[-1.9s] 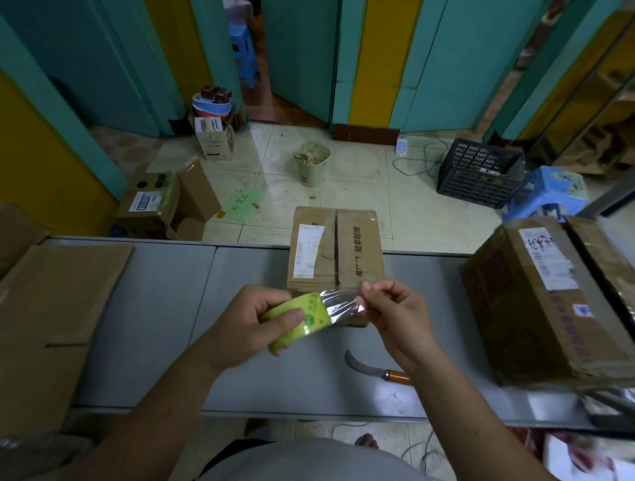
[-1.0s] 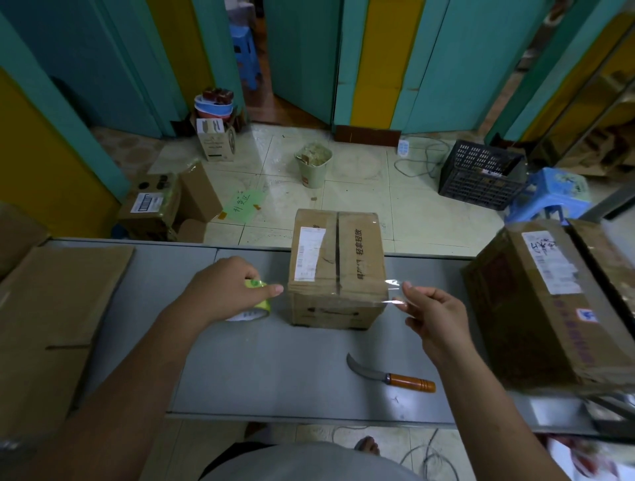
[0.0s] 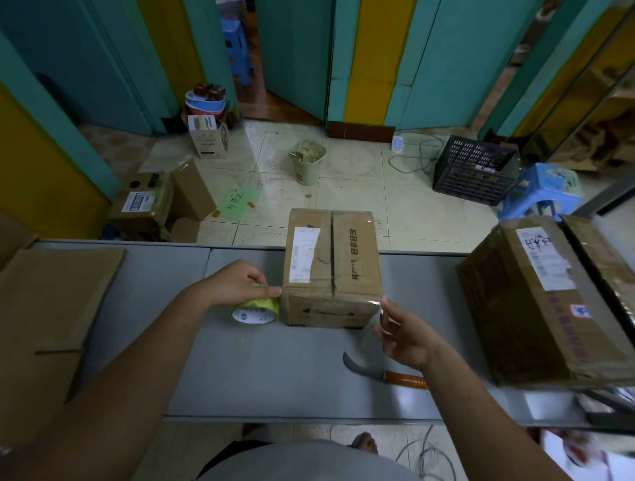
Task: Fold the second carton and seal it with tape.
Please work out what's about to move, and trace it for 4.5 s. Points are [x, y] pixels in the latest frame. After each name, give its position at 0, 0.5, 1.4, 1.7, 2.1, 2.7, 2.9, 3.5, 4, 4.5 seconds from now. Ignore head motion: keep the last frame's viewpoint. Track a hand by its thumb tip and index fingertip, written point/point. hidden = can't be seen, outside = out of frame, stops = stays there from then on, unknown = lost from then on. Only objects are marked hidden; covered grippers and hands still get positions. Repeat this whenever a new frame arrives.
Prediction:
yellow-green roll of clear tape: [256, 310] [286, 321] [338, 327] [332, 321] [317, 321] [314, 330] [302, 332] [306, 323] [270, 325] [234, 360]
curved knife with orange handle: [386, 376] [386, 376] [389, 371] [404, 348] [359, 337] [339, 320] [351, 334] [391, 386] stops
left hand: [282, 292]/[265, 297] [307, 302]/[296, 312] [325, 320]/[313, 295] [325, 318]/[313, 273] [327, 322]/[321, 270] [326, 320]/[321, 269] [320, 319]/[321, 271] [308, 323]/[318, 273] [281, 321]/[286, 269] [273, 351]/[263, 295]
right hand: [378, 299]/[370, 303] [391, 268]/[377, 276] [392, 383]/[396, 379] [412, 364]/[408, 355] [359, 345]/[363, 337] [339, 321]/[349, 328] [354, 338]/[360, 340] [389, 394]/[394, 380] [382, 258]/[393, 236] [358, 289]/[372, 276]

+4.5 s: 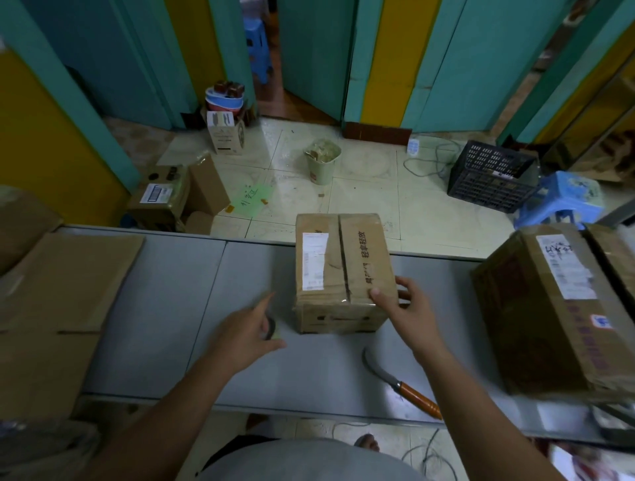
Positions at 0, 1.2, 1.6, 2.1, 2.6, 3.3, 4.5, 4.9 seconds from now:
left hand: [284, 345]/[277, 289] [334, 312]/[334, 298] [322, 308]/[328, 294] [303, 308]/[317, 287] [286, 307]/[284, 300] [287, 308]/[287, 303] [281, 302]/[287, 297] [285, 300]/[284, 287]
right hand: [373, 288]/[386, 276] [359, 309]/[359, 298] [372, 311]/[364, 296] [388, 316]/[388, 290] [387, 322]/[390, 307] [396, 324]/[392, 311] [385, 320]/[386, 298] [383, 319]/[384, 299]

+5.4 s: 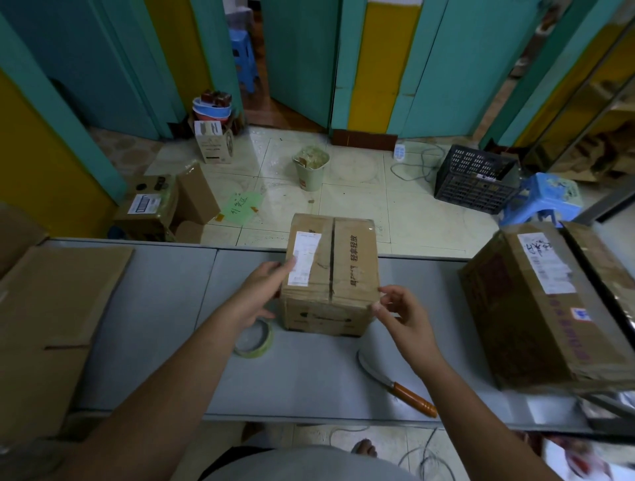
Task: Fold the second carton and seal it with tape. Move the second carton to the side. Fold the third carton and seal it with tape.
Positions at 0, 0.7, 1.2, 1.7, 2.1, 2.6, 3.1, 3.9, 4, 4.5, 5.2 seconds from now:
small carton with white label and black print: [330, 273] [334, 270] [335, 261] [357, 268] [394, 275] [465, 290] [464, 291] hidden hidden hidden hidden
long brown carton with barcode sticker: [50, 334] [50, 334] [50, 334] [50, 334] [50, 334] [50, 334] [50, 334] [50, 334] outside outside [46, 191]
left hand: [295, 258]/[290, 266] [280, 274]/[289, 272] [315, 261]/[303, 251] [297, 269]/[308, 276] [343, 265]/[336, 243] [444, 290]/[428, 268] [449, 298]/[437, 275] [119, 308]/[85, 287] [76, 340]/[39, 325] outside [60, 276]/[36, 264]
right hand: [374, 308]/[379, 292] [386, 283]/[369, 285] [363, 279]/[372, 253] [431, 272]/[425, 268] [416, 290]/[430, 267] [490, 297]/[508, 297] [486, 298]/[500, 290] [170, 271]/[176, 244] [134, 291]/[140, 264] [76, 319]/[85, 318] [263, 221]/[260, 211]

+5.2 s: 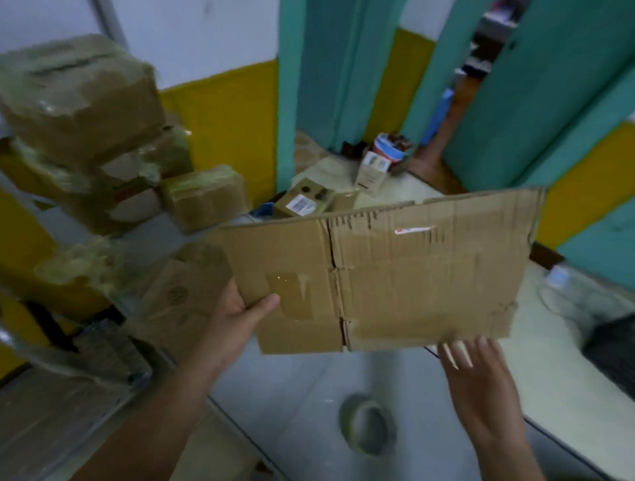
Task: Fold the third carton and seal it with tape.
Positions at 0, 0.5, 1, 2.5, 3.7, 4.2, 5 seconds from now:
long brown carton with barcode sticker: [382, 276] outside outside outside outside outside outside
left hand: [280, 295]/[264, 268] [427, 369]/[421, 329] [429, 387]/[412, 343] outside/[536, 467] outside/[501, 446] outside/[511, 474] [478, 424]/[487, 420]
right hand: [473, 346]/[481, 338] outside outside outside/[633, 453] [599, 452]/[584, 429] outside/[614, 474] outside

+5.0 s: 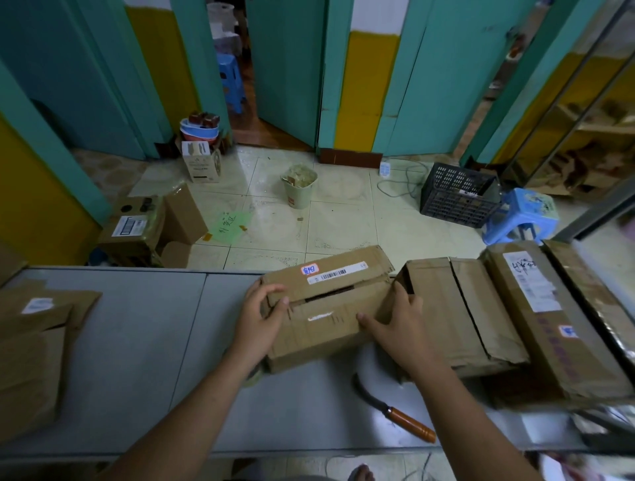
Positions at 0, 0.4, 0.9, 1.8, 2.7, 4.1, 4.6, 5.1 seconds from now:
long brown carton with barcode sticker: [327, 307] [317, 310] [323, 299] [323, 295] [326, 305] [322, 324] [316, 326] [321, 323]
left hand: [286, 299]/[288, 292] [270, 283]/[264, 268] [262, 285]/[262, 271] [259, 320]/[259, 306] [264, 340]/[254, 315] [283, 327]/[277, 308] [284, 329]/[279, 288] [285, 337]/[274, 295]
right hand: [359, 315]/[395, 280] [362, 319]/[391, 290] [378, 298]/[388, 279] [387, 320]/[378, 316] [381, 334]/[381, 325] [371, 335]/[380, 321] [367, 335]/[371, 293] [360, 339]/[359, 318]

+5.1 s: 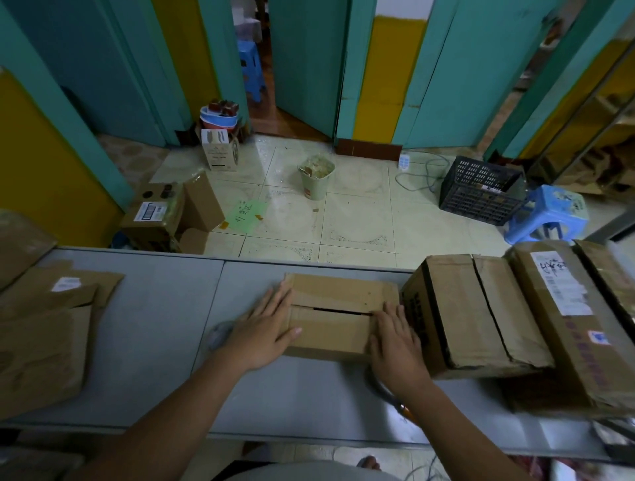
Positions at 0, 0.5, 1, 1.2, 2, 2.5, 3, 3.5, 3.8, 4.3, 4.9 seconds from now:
yellow-green roll of clear tape: [220, 335] [222, 345] [254, 328] hidden hidden [422, 315] [354, 311] [294, 295] [232, 287] [221, 291] [222, 281]
left hand: [301, 327]/[291, 285] [240, 374]/[232, 366] [271, 335]/[260, 344] [307, 330]/[304, 332] [344, 335]/[337, 341] [334, 310]/[313, 330] [304, 312]/[285, 330] [271, 297]/[246, 318] [243, 284]/[202, 294] [252, 289]/[262, 284] [246, 286]/[255, 286]
right hand: [376, 334]/[376, 312] [369, 331]/[368, 309] [317, 328]/[321, 285] [311, 318]/[317, 271] [362, 303]/[356, 306] [379, 296]/[372, 302] [396, 292]/[390, 292] [410, 294]/[404, 296] [427, 292]/[421, 297] [401, 303]/[398, 309] [396, 297]/[392, 304]

